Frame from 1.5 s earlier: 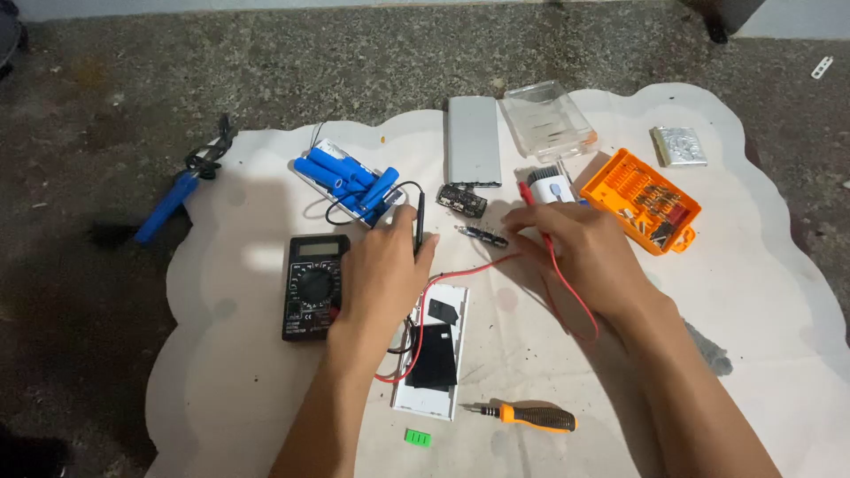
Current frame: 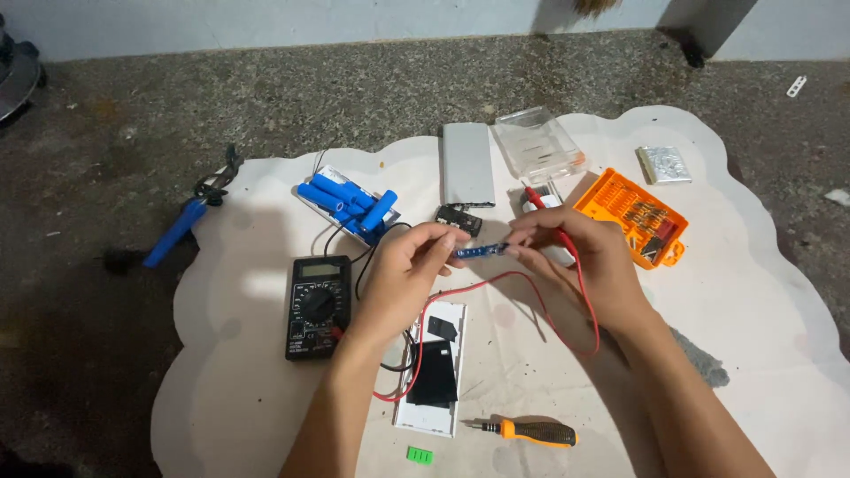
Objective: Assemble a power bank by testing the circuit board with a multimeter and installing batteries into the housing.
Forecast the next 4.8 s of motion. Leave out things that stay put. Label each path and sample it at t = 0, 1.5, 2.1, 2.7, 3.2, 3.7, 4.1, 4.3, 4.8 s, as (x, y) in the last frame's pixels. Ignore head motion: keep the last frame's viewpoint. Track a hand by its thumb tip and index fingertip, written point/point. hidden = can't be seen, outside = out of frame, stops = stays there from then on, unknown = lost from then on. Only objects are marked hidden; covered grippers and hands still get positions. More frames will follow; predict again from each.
black multimeter probe: hidden hidden hidden (417, 237) (419, 240) (423, 225) (439, 231) stops
red multimeter probe: (539, 206) (534, 203) (525, 211) (514, 221) (525, 219) (509, 244) stops
left hand: (450, 240)/(465, 236) (464, 238)/(459, 233) (481, 245)/(492, 240) (429, 238)/(429, 227) (425, 255)/(414, 256) (445, 237)/(440, 228) (456, 242)/(452, 235) stops
right hand: (512, 255)/(512, 229) (501, 259)/(502, 232) (500, 258)/(498, 232) (495, 265)/(492, 239) (516, 238)/(497, 226) (509, 237)/(501, 243) (505, 245)/(502, 252) (506, 246)/(502, 252) (506, 245)/(498, 246)

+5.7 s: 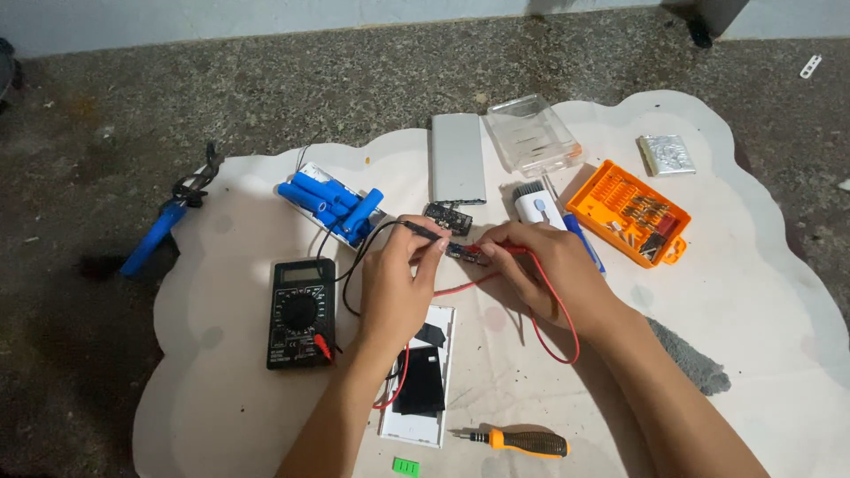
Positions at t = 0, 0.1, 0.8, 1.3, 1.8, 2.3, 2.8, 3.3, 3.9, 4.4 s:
black multimeter probe: (425, 232) (426, 233) (421, 232) (426, 234) (446, 237) (396, 251) (404, 307) (409, 405) stops
red multimeter probe: (491, 248) (494, 249) (511, 244) (512, 247) (509, 247) (525, 253) (524, 285) (505, 303) stops
blue cylindrical battery: (363, 210) (363, 210) (363, 210) (363, 210) (363, 210) (363, 210) (363, 210) (363, 210) (396, 263) (410, 304)
left hand: (443, 241)/(439, 234) (441, 240)/(439, 234) (441, 241)/(437, 234) (442, 245)/(441, 237) (461, 247)/(457, 240) (407, 256)/(398, 267) (404, 340)/(396, 308) (372, 231)/(354, 212) (367, 280)/(382, 254) (359, 247)/(342, 230)
right hand: (489, 250)/(484, 250) (487, 249)/(484, 248) (511, 239)/(510, 248) (506, 244)/(508, 253) (510, 247)/(509, 252) (527, 258)/(512, 240) (545, 283)/(519, 280) (489, 275)/(475, 259) (480, 269)/(470, 247) (480, 273)/(468, 252)

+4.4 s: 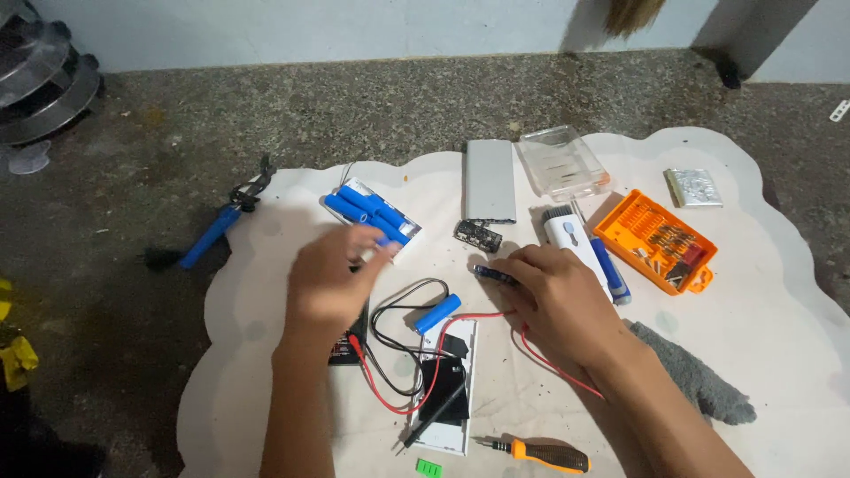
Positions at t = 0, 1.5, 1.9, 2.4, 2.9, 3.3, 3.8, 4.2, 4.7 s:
white power bank housing: (371, 216) (538, 230) (542, 211) (502, 240) (508, 249) (499, 230) (326, 180) (308, 188) (362, 202)
blue cylindrical battery: hidden (539, 195) (555, 177) (593, 209) stops
blue cylindrical battery: hidden hidden hidden hidden hidden hidden (368, 214) (337, 221) (378, 235)
bunch of blue batteries: (368, 216) (557, 266) (574, 243) (534, 265) (530, 277) (531, 269) (521, 275) (449, 269) (426, 274)
left hand: (393, 257)/(379, 240) (542, 293)/(605, 182) (471, 222)/(424, 142) (516, 277)/(501, 228) (522, 276)/(505, 211) (521, 270)/(480, 195) (333, 202)/(317, 176) (303, 199)/(298, 178) (323, 202)/(359, 182)
right hand: (506, 288)/(495, 268) (560, 230)/(527, 230) (591, 211)/(563, 207) (548, 228)/(527, 218) (539, 240)/(499, 244) (543, 239)/(493, 249) (521, 238)/(496, 240) (440, 282)/(438, 246) (417, 280)/(417, 251)

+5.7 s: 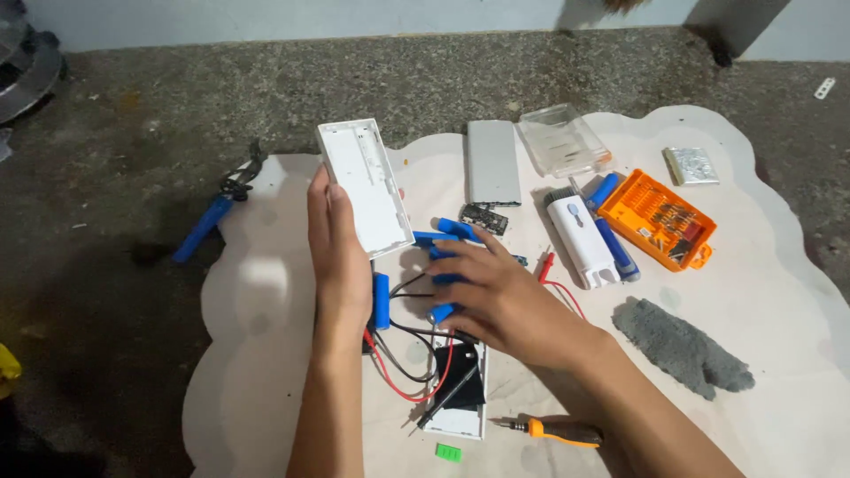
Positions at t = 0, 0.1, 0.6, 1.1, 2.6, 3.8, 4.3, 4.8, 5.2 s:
white power bank housing: (365, 189) (369, 194) (387, 197) (383, 207) (391, 202) stops
blue cylindrical battery: (446, 309) (456, 289) (568, 200) (589, 195) (533, 241) stops
left hand: (345, 176)/(339, 149) (336, 183)/(342, 152) (369, 183)/(359, 155) (493, 199)/(501, 181) (498, 238)/(499, 226) (507, 249)/(503, 240) (506, 249)/(512, 236) stops
right hand: (438, 327)/(434, 304) (453, 310)/(443, 287) (585, 183)/(582, 160) (615, 175)/(612, 156) (519, 253)/(525, 215) (527, 259)/(525, 237) (525, 259)/(529, 230) stops

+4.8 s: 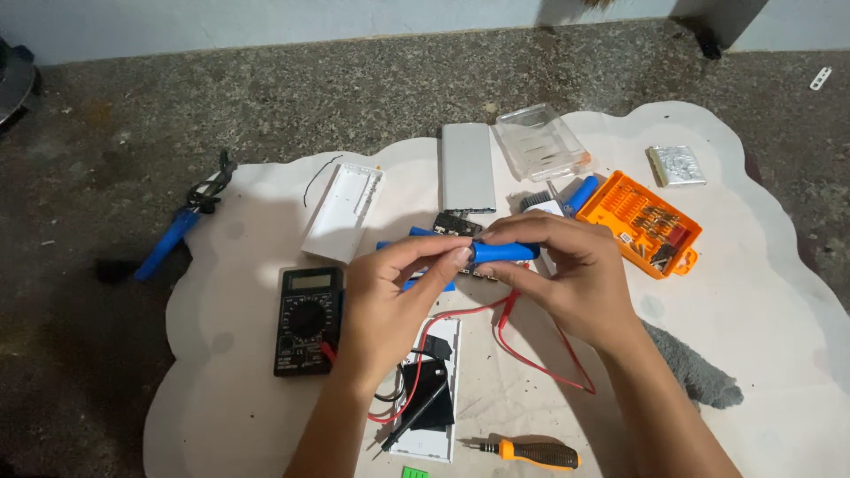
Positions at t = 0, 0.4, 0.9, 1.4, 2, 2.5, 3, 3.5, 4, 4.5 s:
blue cylindrical battery: (505, 252) (505, 252) (498, 247) (480, 257) (480, 267) (483, 271) (482, 269) (519, 250) (535, 265) (547, 249)
left hand: (462, 257)/(467, 245) (465, 257)/(469, 244) (475, 262)/(473, 234) (475, 260)/(472, 232) (477, 271)/(469, 235) (468, 267)/(473, 245) (464, 267)/(469, 249) (435, 245)/(455, 230) (452, 253)/(467, 240) (447, 251)/(465, 241)
right hand: (483, 271)/(487, 243) (484, 271)/(490, 241) (490, 265)/(494, 230) (487, 258)/(481, 230) (488, 259)/(480, 237) (490, 266)/(479, 242) (488, 272)/(482, 243) (542, 225)/(511, 213) (552, 248)/(518, 233) (569, 244)/(536, 221)

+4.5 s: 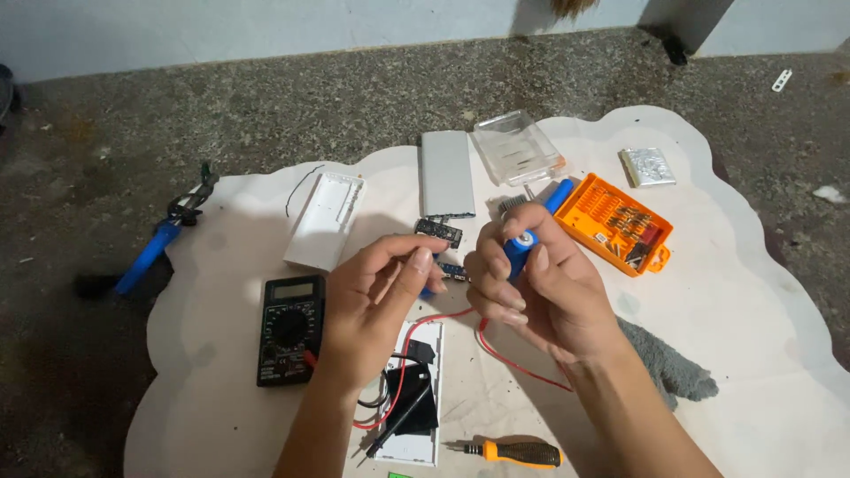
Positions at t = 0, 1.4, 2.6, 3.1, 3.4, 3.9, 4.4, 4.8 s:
blue cylindrical battery: (518, 254) (712, 211) (701, 215) stops
blue cylindrical battery: hidden (390, 259) (390, 259) (390, 259) (390, 259) (395, 259) (395, 258) (498, 223)
left hand: (425, 259)/(443, 249) (395, 247)/(412, 238) (246, 299)/(231, 277) (337, 253)/(292, 224) (389, 262)/(371, 239) (389, 283)/(391, 254) (403, 268)/(399, 244) (317, 222)/(288, 197)
right hand: (540, 249)/(509, 227) (712, 221)/(725, 196) unknown

